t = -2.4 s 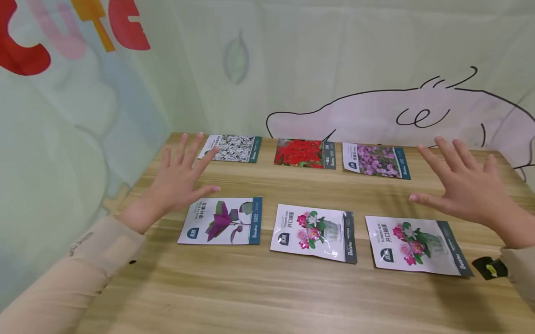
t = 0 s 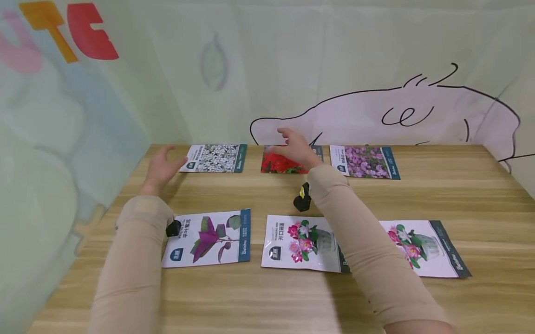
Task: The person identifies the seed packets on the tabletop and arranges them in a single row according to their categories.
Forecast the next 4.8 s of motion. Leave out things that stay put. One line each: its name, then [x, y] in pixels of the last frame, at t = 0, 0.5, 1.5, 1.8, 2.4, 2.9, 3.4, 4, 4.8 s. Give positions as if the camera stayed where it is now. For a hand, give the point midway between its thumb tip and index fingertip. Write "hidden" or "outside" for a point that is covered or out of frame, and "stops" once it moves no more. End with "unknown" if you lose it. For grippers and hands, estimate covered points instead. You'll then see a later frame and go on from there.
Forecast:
white flower seed packet: [214, 158] [214, 158] [214, 158] [215, 159] [210, 162] [205, 144] [203, 142] [199, 152] [191, 172]
left hand: [171, 153] [179, 153] [182, 156] [183, 156] [176, 157] unknown
right hand: [264, 141] [253, 149] [238, 155] [236, 158] unknown

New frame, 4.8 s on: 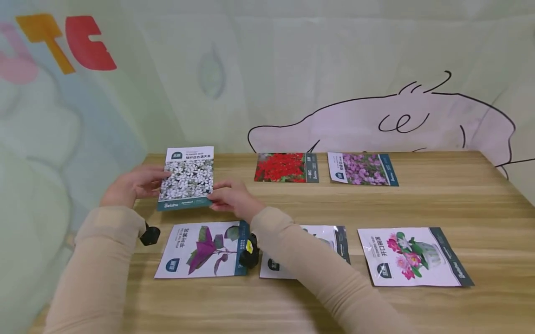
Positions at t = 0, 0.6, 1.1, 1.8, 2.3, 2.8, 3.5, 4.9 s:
white flower seed packet: [187, 178] [185, 185] [182, 190] [183, 196] [178, 192] stops
left hand: [169, 170] [161, 177] unknown
right hand: [201, 192] [195, 202] [192, 206] [196, 209] [209, 197] [233, 183] [262, 171] [303, 156]

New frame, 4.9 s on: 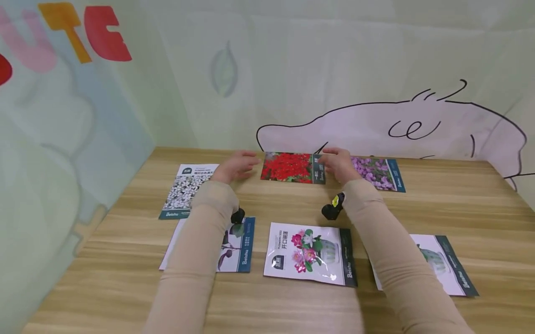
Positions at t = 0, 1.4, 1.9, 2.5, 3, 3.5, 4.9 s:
red flower seed packet: [293, 168] [286, 156] [269, 153] [275, 161] [273, 167] [265, 168] [244, 186]
left hand: [250, 159] [243, 151] [256, 150] [260, 156] [253, 159] [243, 157] [220, 173]
right hand: [310, 157] [304, 152] [286, 155] [288, 157] [283, 161] [276, 164] [255, 184]

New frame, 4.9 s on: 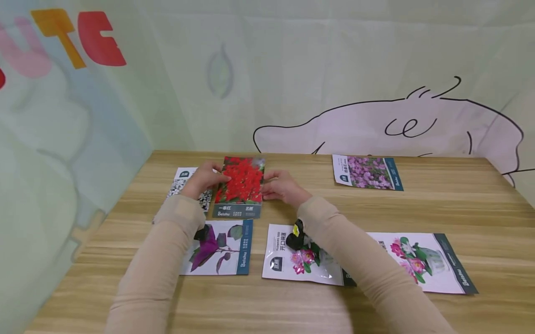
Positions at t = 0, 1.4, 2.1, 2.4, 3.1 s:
left hand: [217, 175] [212, 178] [229, 172] [241, 170] [263, 168]
right hand: [252, 185] [248, 186] [272, 173] [285, 169] [323, 160]

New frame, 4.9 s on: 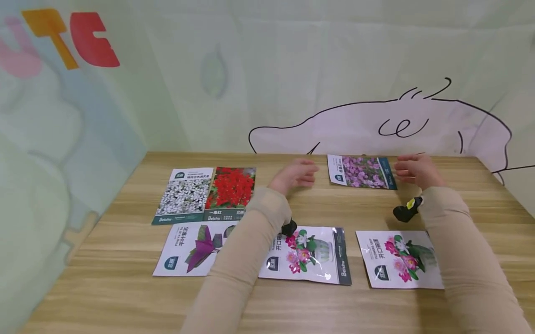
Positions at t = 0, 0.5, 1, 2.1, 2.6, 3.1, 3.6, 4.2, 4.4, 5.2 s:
pink-purple flower seed packet: [361, 172] [358, 172] [353, 173] [320, 155] [309, 153] [302, 156] [303, 171] [287, 181] [284, 184] [277, 191]
left hand: [305, 166] [315, 168] [317, 176] [284, 151] [292, 152] [285, 154] [280, 165] [260, 171] [257, 173] [251, 183]
right hand: [383, 162] [378, 164] [370, 167] [336, 160] [317, 165] [313, 168] [308, 172] [295, 185] [293, 189] [290, 187]

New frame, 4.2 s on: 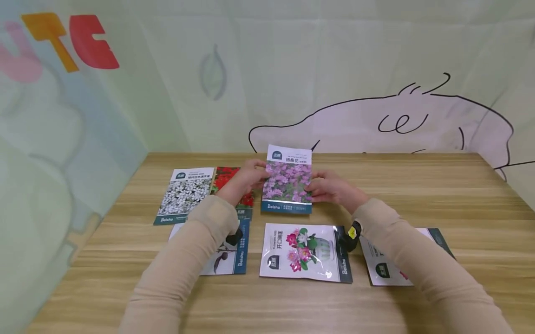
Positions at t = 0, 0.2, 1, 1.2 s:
pink-purple flower seed packet: [288, 179] [284, 182] [278, 190] [278, 191]
left hand: [260, 170] [257, 172] [251, 182] [250, 184]

